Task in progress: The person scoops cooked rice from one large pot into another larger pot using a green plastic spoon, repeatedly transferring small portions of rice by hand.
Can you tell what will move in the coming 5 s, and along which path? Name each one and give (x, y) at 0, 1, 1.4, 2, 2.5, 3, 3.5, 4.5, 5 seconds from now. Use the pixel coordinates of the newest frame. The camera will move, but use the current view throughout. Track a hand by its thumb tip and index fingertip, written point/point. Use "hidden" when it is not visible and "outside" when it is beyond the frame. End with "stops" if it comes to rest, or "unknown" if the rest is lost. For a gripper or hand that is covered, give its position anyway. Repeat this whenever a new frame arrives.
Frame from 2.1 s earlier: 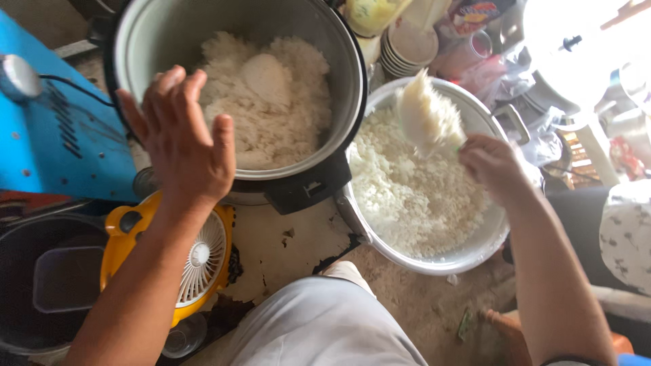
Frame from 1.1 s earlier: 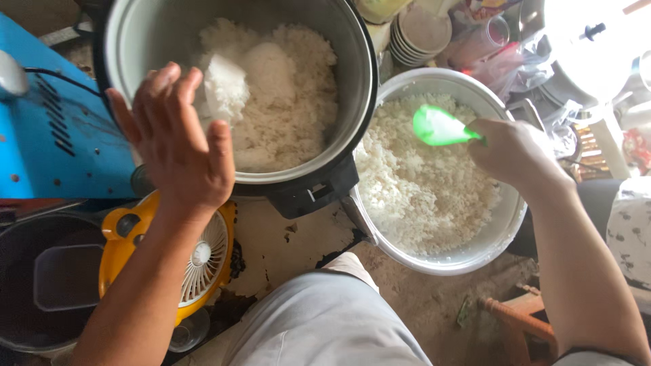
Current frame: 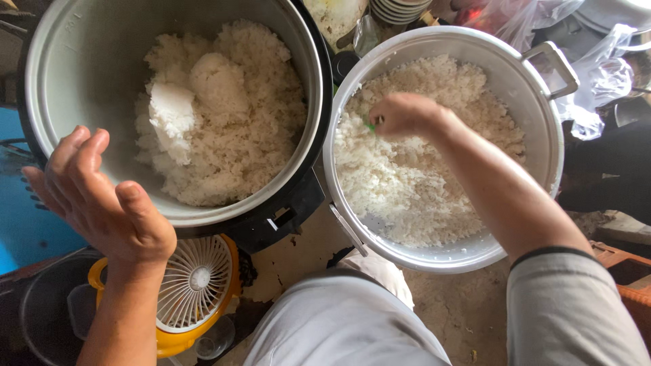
green plastic rice paddle: (370, 124) (431, 123) (401, 16) (270, 79) (146, 63) (267, 66) (163, 63) (391, 88) (374, 104)
left hand: (126, 185)/(107, 141) (116, 183)/(98, 131) (118, 181)/(86, 127) (121, 174)/(85, 124) (118, 176)/(85, 126) (120, 173)/(87, 125) (120, 176)/(91, 129) (125, 166)/(102, 122) (121, 169)/(96, 126)
right hand: (386, 130)/(386, 134) (461, 141)/(453, 141) (461, 41)/(450, 18) (305, 108)/(302, 93) (216, 96)/(212, 76) (302, 95)/(301, 86) (222, 79)/(216, 73) (423, 104)/(406, 90) (406, 106)/(391, 98)

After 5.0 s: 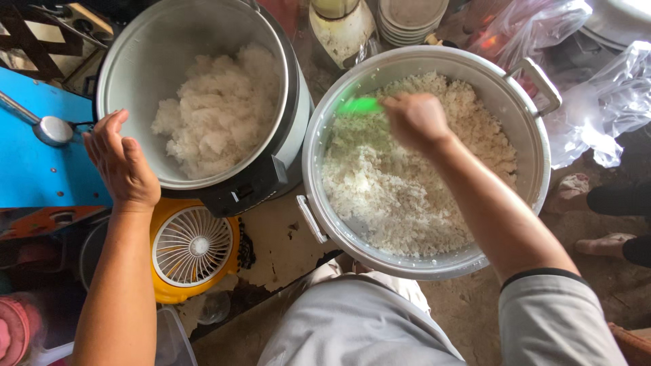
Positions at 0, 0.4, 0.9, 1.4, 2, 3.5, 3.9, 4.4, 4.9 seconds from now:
green plastic rice paddle: (360, 106) (355, 110) (505, 114) (483, 105) (449, 96) (301, 40) (219, 38) (524, 118) (504, 149)
right hand: (389, 107)/(378, 100) (389, 112)/(380, 114) (528, 130)/(533, 128) (501, 111)/(500, 113) (463, 108)/(462, 107) (333, 43)/(331, 41) (272, 65)/(264, 34) (562, 132)/(571, 133) (529, 158)/(531, 151)

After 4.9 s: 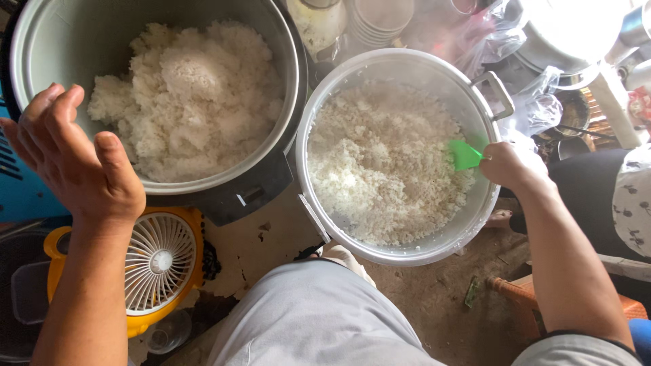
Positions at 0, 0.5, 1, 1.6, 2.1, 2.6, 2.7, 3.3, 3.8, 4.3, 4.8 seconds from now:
green plastic rice paddle: (466, 156) (437, 154) (421, 150) (403, 126) (237, 19) (191, 84) (187, 78) (175, 113) (174, 82) (461, 135) (453, 163)
left hand: (106, 138)/(82, 99) (105, 139)/(82, 97) (98, 138)/(76, 96) (86, 139)/(66, 95) (87, 134)/(58, 90) (87, 131)/(56, 89) (89, 131)/(56, 89) (90, 129)/(57, 89) (81, 132)/(56, 88) (87, 142)/(73, 102) (88, 147)/(67, 107)
right hand: (487, 164)/(485, 157) (447, 162)/(443, 154) (439, 161)/(438, 155) (426, 142)/(424, 132) (292, 57)/(288, 38) (237, 95)/(232, 82) (235, 88)/(230, 79) (223, 118)/(214, 109) (237, 94)/(231, 84) (495, 140)/(491, 131) (476, 163)/(467, 153)

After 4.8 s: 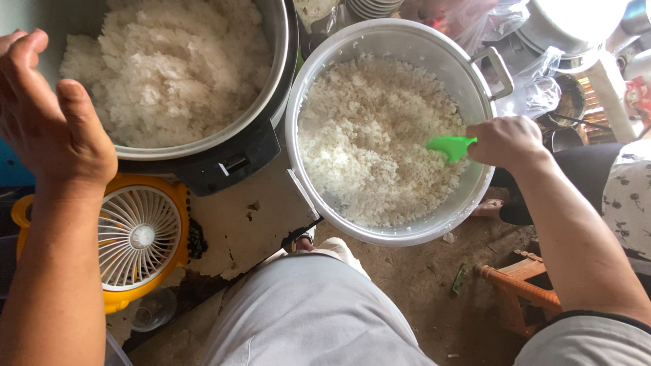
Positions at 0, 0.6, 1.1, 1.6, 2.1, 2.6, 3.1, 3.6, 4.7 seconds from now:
green plastic rice paddle: (452, 147) (429, 163) (413, 173) (389, 156) (339, 35) outside (199, 22) (210, 21) (425, 96)
left hand: (69, 96)/(46, 51) (66, 97)/(44, 53) (70, 98)/(48, 52) (63, 90)/(42, 45) (58, 85)/(32, 39) (45, 80)/(11, 28) (45, 78)/(9, 26) (52, 80)/(16, 31) (59, 94)/(40, 47)
right hand: (475, 148)/(466, 138) (444, 166)/(445, 168) (428, 180)/(423, 175) (421, 159)/(412, 154) (391, 47)/(383, 44) (233, 17)/outside (243, 40)/(245, 33) (248, 29)/(249, 27) (470, 106)/(467, 104)

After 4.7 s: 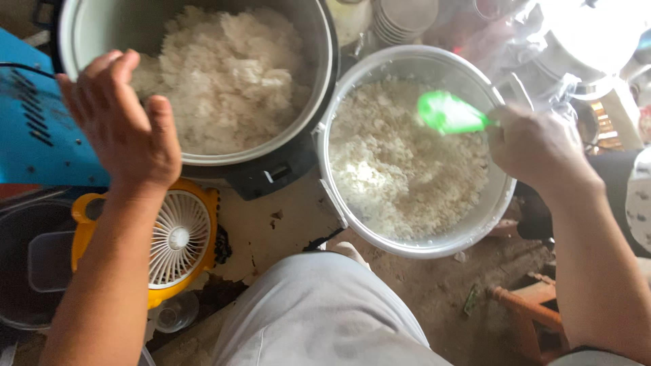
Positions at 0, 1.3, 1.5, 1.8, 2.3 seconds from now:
green plastic rice paddle: (453, 114) (400, 164) (400, 164) (396, 171) (432, 119)
right hand: (496, 123)/(492, 122) (424, 174)/(421, 177) (426, 175)/(419, 180) (433, 177)/(423, 176) (475, 121)/(463, 116)

